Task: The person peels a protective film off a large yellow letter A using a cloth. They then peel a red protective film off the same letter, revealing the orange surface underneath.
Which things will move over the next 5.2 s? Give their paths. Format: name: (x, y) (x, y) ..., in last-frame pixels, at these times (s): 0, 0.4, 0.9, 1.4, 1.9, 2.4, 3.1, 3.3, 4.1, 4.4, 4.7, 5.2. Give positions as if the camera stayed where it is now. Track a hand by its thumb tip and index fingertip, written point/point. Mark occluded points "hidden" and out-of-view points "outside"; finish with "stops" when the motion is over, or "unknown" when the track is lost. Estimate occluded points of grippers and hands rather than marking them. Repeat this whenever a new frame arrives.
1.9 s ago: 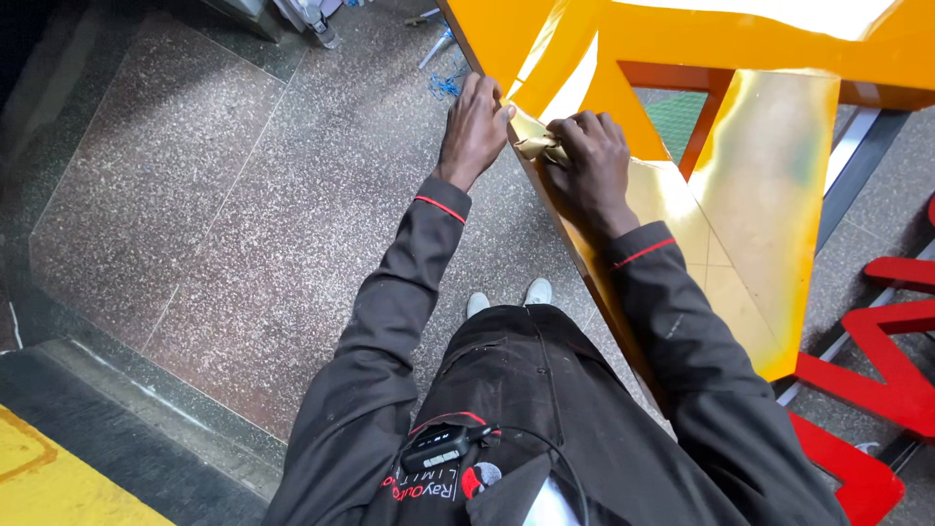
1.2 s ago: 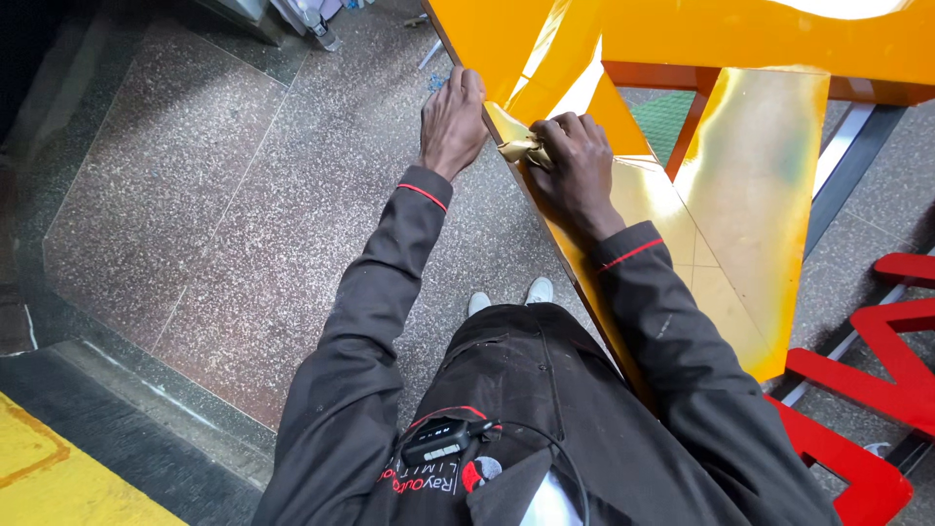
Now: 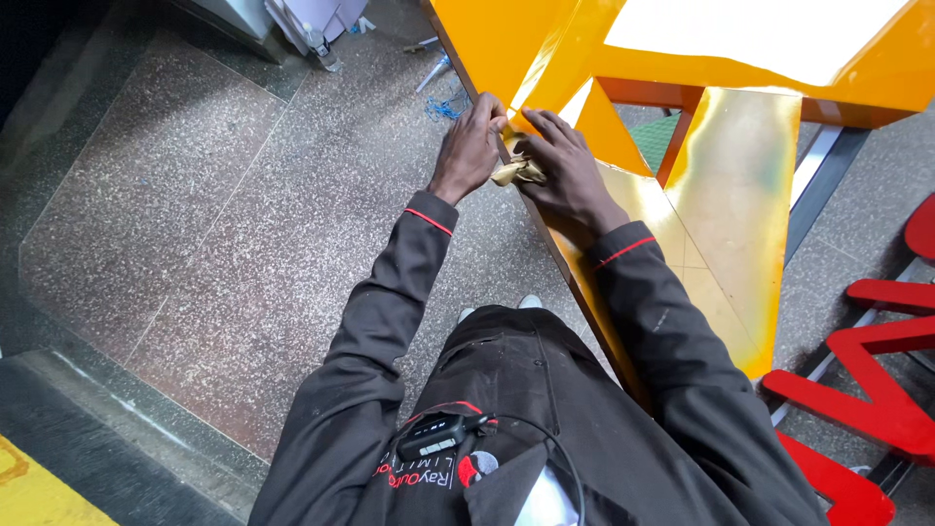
crumpled tan protective film: (520, 169) (521, 165) (555, 178) (570, 190) (562, 197) (583, 200) (622, 215) (617, 217) (661, 266) (700, 290) (706, 295) (728, 283)
left hand: (500, 122)/(504, 121) (509, 97)/(516, 100) (553, 180)/(548, 155) (565, 190)/(570, 176) (550, 207)/(545, 174) (565, 212)/(574, 193) (626, 222)/(635, 212) (612, 233)/(620, 189) (615, 282)/(615, 232) (578, 285)/(614, 237) (576, 294)/(607, 250) (636, 303)/(642, 276)
right hand: (516, 188)/(518, 158) (517, 177)/(524, 151) (548, 197)/(552, 134) (561, 219)/(575, 142) (558, 215)/(566, 186) (581, 215)/(597, 201) (620, 248)/(597, 190) (619, 226)/(616, 200) (660, 269)/(672, 244) (690, 289)/(708, 273) (689, 301)/(713, 282) (698, 322)/(752, 266)

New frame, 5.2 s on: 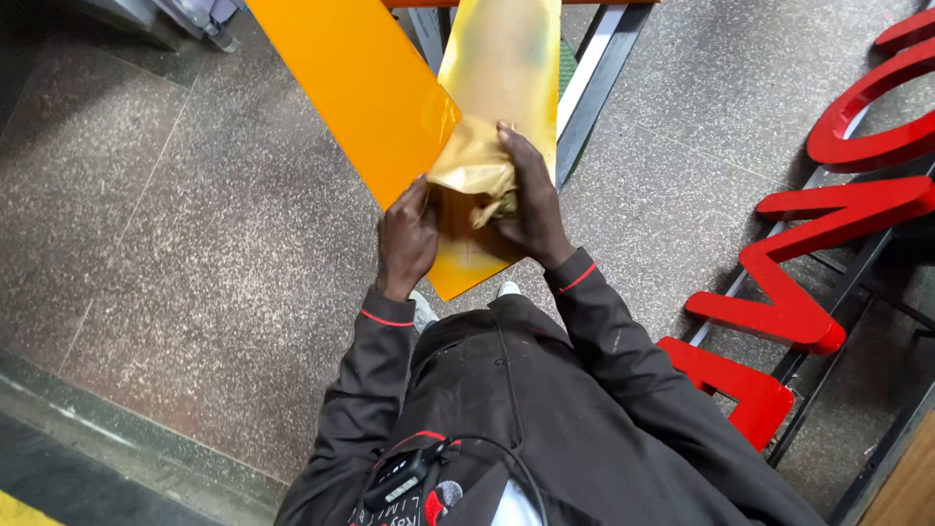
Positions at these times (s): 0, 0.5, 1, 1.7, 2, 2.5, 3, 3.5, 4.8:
crumpled tan protective film: (481, 171) (462, 180) (477, 211) (542, 204) (605, 158) (562, 170) (469, 231) (428, 243) (495, 191)
left hand: (430, 211)/(438, 187) (473, 225)/(468, 244) (440, 264)/(416, 249) (501, 273)/(476, 281) (539, 262)/(530, 249) (490, 190)/(510, 135) (442, 202)/(467, 171) (430, 245)/(435, 210) (419, 50)/(418, 46)
right hand: (465, 215)/(496, 150) (463, 230)/(458, 177) (479, 231)/(480, 201) (529, 222)/(542, 184) (596, 166)/(609, 153) (591, 175)/(608, 140) (445, 291)/(441, 229) (396, 263)/(414, 239) (493, 214)/(487, 187)

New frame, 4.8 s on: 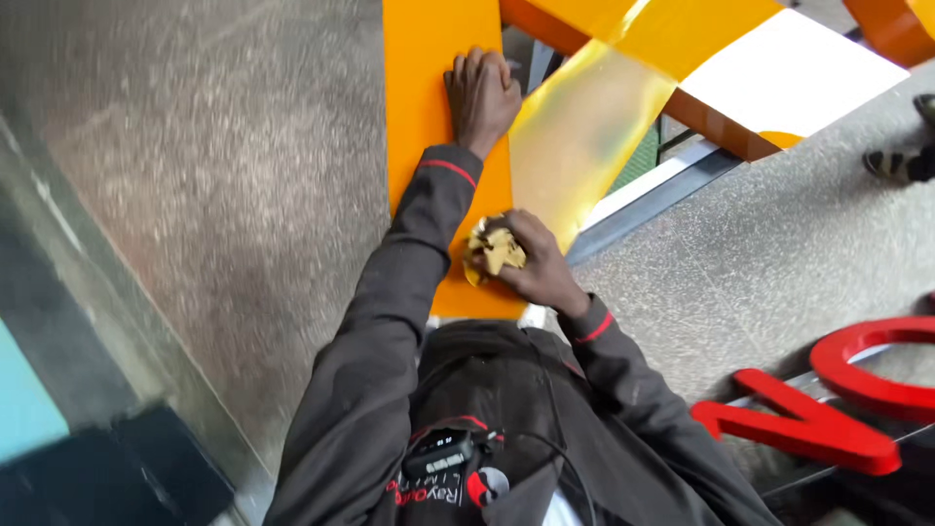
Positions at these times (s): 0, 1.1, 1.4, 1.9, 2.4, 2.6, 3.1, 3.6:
crumpled tan protective film: (494, 248) (574, 176) stops
left hand: (504, 82)/(505, 78) (504, 105)/(507, 107) (501, 100)/(506, 103) (503, 84)/(511, 93) (497, 88)/(504, 92) (510, 72)/(516, 71) (514, 69)/(507, 78) (507, 143)/(508, 136)
right hand: (480, 268)/(489, 240) (569, 184)/(576, 171) stops

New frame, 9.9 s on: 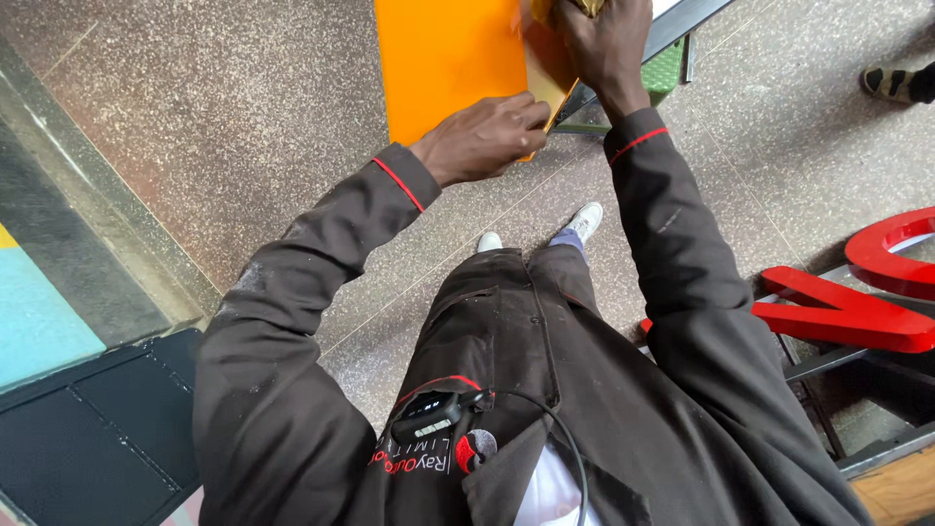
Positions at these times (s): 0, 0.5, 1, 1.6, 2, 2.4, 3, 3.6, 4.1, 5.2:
crumpled tan protective film: hidden hidden outside (634, 20) (567, 105) (627, 67) (604, 120) (646, 110) (636, 108) (627, 119)
left hand: (532, 143)/(521, 151) (543, 134)/(534, 147) (540, 149)/(537, 140) (534, 96)/(541, 92) (550, 35)/(540, 41) (567, 19)/(555, 29) (592, 94)/(577, 44) (554, 111)/(558, 118) (558, 109)/(560, 113) (557, 104)/(567, 110)

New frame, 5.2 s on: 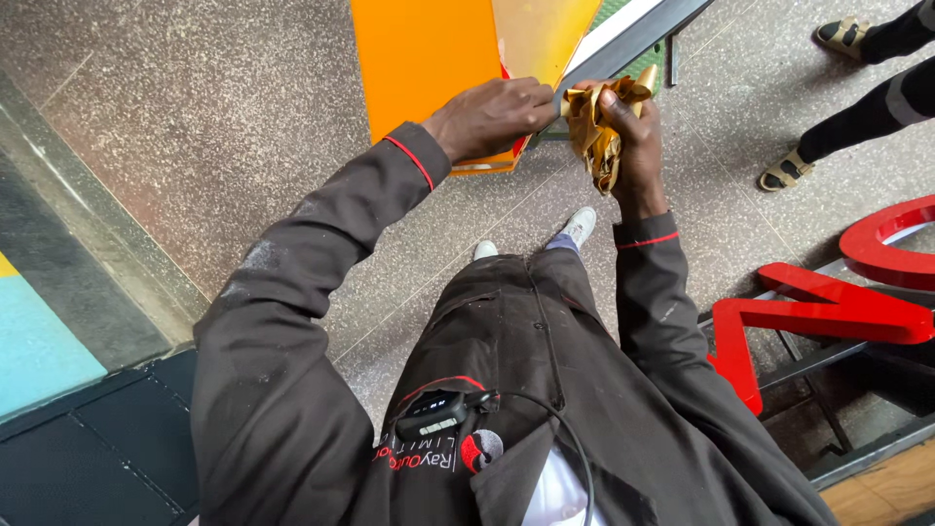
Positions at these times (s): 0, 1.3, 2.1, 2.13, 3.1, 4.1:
crumpled tan protective film: (603, 126) (604, 136) (602, 137) (601, 138) (593, 141) (574, 141)
left hand: (537, 113)/(547, 120) (535, 117)/(529, 122) (532, 122)/(526, 115) (533, 128)/(524, 119) (543, 104)/(552, 98) (533, 68)/(551, 60)
right hand: (602, 102)/(584, 94) (602, 117)/(584, 107) (601, 115)/(583, 108) (600, 115)/(584, 108) (590, 119)/(575, 110) (555, 135)/(558, 115)

